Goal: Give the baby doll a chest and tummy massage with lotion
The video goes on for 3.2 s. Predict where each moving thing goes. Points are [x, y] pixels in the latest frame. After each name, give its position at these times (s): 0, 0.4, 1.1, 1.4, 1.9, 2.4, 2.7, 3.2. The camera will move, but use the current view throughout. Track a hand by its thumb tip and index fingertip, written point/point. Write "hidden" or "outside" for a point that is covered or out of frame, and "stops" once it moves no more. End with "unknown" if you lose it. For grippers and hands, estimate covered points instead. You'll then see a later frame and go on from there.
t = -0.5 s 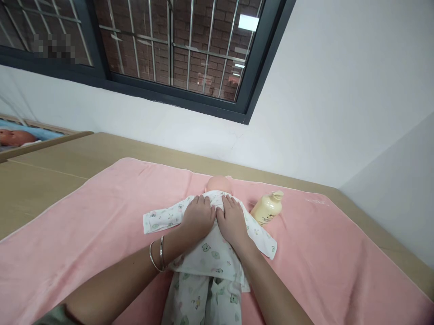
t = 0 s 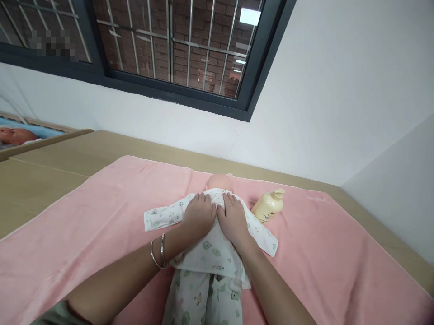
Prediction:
left hand: [212, 204]/[211, 205] [212, 204]/[211, 203] [213, 207]/[213, 203] [212, 203]/[213, 200] [213, 209]/[214, 201] [213, 206]/[212, 198] [210, 197]/[211, 200] [199, 183]/[204, 179]
right hand: [220, 205]/[223, 194] [220, 204]/[223, 193] [221, 204]/[223, 192] [221, 207]/[223, 196] [223, 204]/[226, 195] [222, 203]/[225, 193] [220, 209]/[216, 197] [212, 212]/[213, 198]

